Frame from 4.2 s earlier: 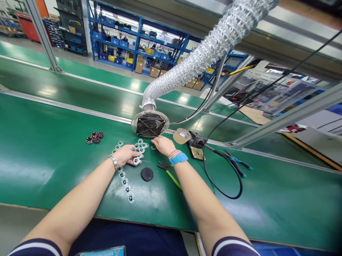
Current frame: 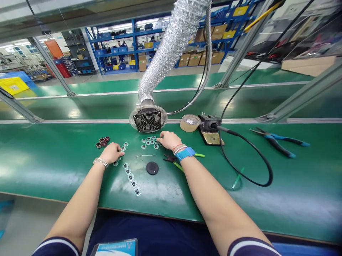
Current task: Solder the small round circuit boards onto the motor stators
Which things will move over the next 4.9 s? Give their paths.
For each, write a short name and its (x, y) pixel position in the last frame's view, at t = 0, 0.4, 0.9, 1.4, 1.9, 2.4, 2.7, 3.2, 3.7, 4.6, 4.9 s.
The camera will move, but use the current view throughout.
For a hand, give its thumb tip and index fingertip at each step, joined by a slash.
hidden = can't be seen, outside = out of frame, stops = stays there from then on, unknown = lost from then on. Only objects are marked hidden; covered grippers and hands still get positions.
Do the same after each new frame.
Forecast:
strip of round green circuit boards: (121, 154) (116, 141) (117, 140) (118, 141) (126, 151) (127, 152) (127, 151) (128, 153) (131, 156) (125, 151) (128, 145)
strip of round green circuit boards: (131, 179) (132, 180) (137, 186) (133, 164) (131, 155) (131, 155) (130, 154) (132, 156) (135, 160) (129, 154) (133, 146)
left hand: (124, 154)/(120, 151) (120, 139)/(122, 137) (104, 133)/(120, 132) (106, 134)/(121, 134) (126, 148)/(133, 143) (128, 149)/(136, 145) (132, 156)/(136, 146) (133, 159)/(137, 152) (137, 157)/(138, 152) (131, 151)/(132, 146) (134, 152)/(134, 150)
right hand: (158, 138)/(160, 138) (125, 171)/(126, 163) (128, 175)/(127, 172) (130, 148)/(131, 146) (134, 138)/(135, 138) (135, 138)/(136, 137) (134, 138)/(136, 137) (138, 133)/(138, 138) (138, 141)/(140, 142) (129, 140)/(131, 142) (130, 136)/(134, 139)

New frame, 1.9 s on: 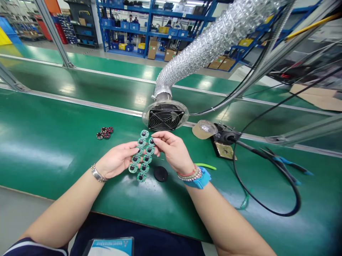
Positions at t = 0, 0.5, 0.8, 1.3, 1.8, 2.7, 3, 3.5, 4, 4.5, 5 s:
strip of round green circuit boards: (138, 151) (140, 153) (139, 152) (140, 155) (139, 156) (132, 148) (137, 143) (134, 138) (135, 142) (129, 136) (136, 142)
strip of round green circuit boards: (146, 160) (146, 159) (145, 158) (147, 161) (145, 162) (138, 154) (145, 145) (140, 142) (144, 146) (138, 140) (143, 143)
left hand: (140, 148)/(149, 144) (142, 151)/(151, 147) (147, 161)/(152, 148) (147, 165)/(152, 155) (148, 160)/(148, 153) (142, 152)/(142, 145) (145, 153)/(144, 149) (140, 145)/(141, 143) (144, 149)/(144, 145) (137, 140)/(136, 138) (145, 147)/(141, 140)
right hand: (153, 139)/(152, 137) (154, 139)/(153, 137) (153, 139)/(154, 138) (159, 133)/(154, 138) (148, 139)/(149, 140) (140, 137)/(139, 139) (142, 133)/(145, 137) (143, 138)/(146, 140) (139, 138)/(140, 139) (157, 145)/(161, 145) (140, 142)/(140, 141)

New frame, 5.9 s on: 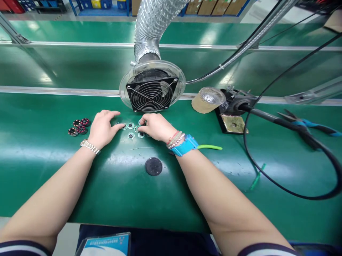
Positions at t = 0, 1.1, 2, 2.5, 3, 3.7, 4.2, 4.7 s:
small round green circuit board: hidden (133, 139) (133, 143) (132, 144) (134, 145) (130, 138) (105, 120) (106, 119)
left hand: (126, 125)/(122, 116) (134, 141)/(136, 133) (136, 144)/(137, 136) (137, 145)/(136, 139) (138, 146)/(138, 139) (133, 141)/(135, 132) (110, 118)/(106, 112) (111, 119)/(109, 115)
right hand: (139, 129)/(141, 127) (134, 135)/(132, 139) (131, 135)/(132, 139) (130, 135)/(131, 139) (131, 136)/(132, 140) (131, 127)/(126, 130) (129, 137)/(117, 129) (123, 140)/(112, 131)

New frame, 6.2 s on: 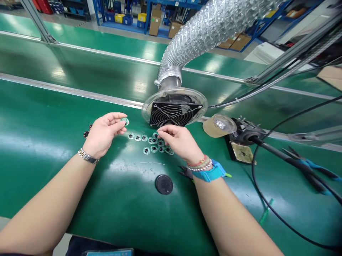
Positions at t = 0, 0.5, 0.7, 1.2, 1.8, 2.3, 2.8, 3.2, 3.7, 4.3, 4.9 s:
small round green circuit board: (125, 122) (128, 122) (129, 122) hidden hidden hidden (140, 135) (140, 135) (140, 135) (97, 107) (90, 106)
small round green circuit board: (131, 136) (131, 136) (131, 136) (132, 137) (143, 138) (145, 142) (146, 143) (145, 145) (145, 145) (102, 112) (93, 110)
left hand: (128, 123)/(127, 117) (129, 124)/(130, 115) (128, 124)/(130, 115) (133, 138)/(134, 134) (143, 136)/(141, 132) (144, 142)/(143, 135) (144, 141)/(142, 132) (143, 141)/(139, 131) (144, 143)/(139, 131) (103, 111)/(97, 102) (92, 105)/(88, 104)
right hand: (159, 133)/(157, 136) (154, 137)/(150, 139) (148, 143)/(143, 145) (149, 141)/(145, 143) (147, 139)/(143, 138) (151, 144)/(150, 148) (151, 144)/(151, 149) (151, 145)/(151, 151) (151, 146)/(151, 151) (166, 147)/(163, 153) (191, 155)/(186, 158)

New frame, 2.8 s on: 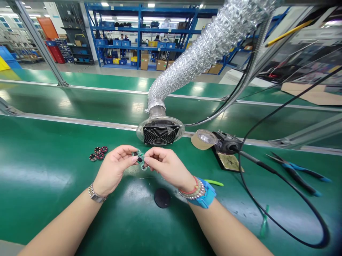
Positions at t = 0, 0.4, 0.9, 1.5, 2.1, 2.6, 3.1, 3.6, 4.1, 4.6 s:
small round green circuit board: (136, 153) (136, 153) (136, 153) (103, 133) (95, 132) stops
small round green circuit board: (141, 159) (140, 160) (140, 160) (106, 137) (98, 135) stops
left hand: (139, 157)/(137, 151) (138, 158)/(135, 150) (139, 159)/(135, 150) (107, 136)/(103, 130) (98, 132)/(95, 131) (151, 162)/(151, 153) (152, 162)/(152, 158) (154, 167)/(155, 159) (156, 173)/(160, 169) (156, 173)/(162, 167)
right hand: (145, 159)/(145, 163) (144, 160)/(145, 165) (144, 161)/(145, 165) (153, 160)/(152, 165) (175, 166)/(173, 169) (182, 177)/(179, 179) (174, 196)/(169, 196) stops

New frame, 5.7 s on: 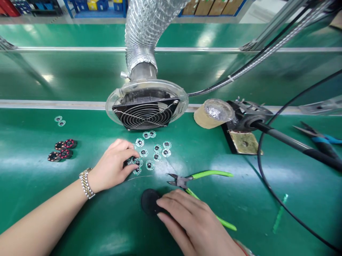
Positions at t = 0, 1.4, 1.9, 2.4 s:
small round green circuit board: (131, 161) (56, 107) (46, 121) (44, 121)
left hand: (138, 165)/(140, 159) (51, 111)/(45, 102) (52, 121)/(49, 120) (93, 129)/(96, 128)

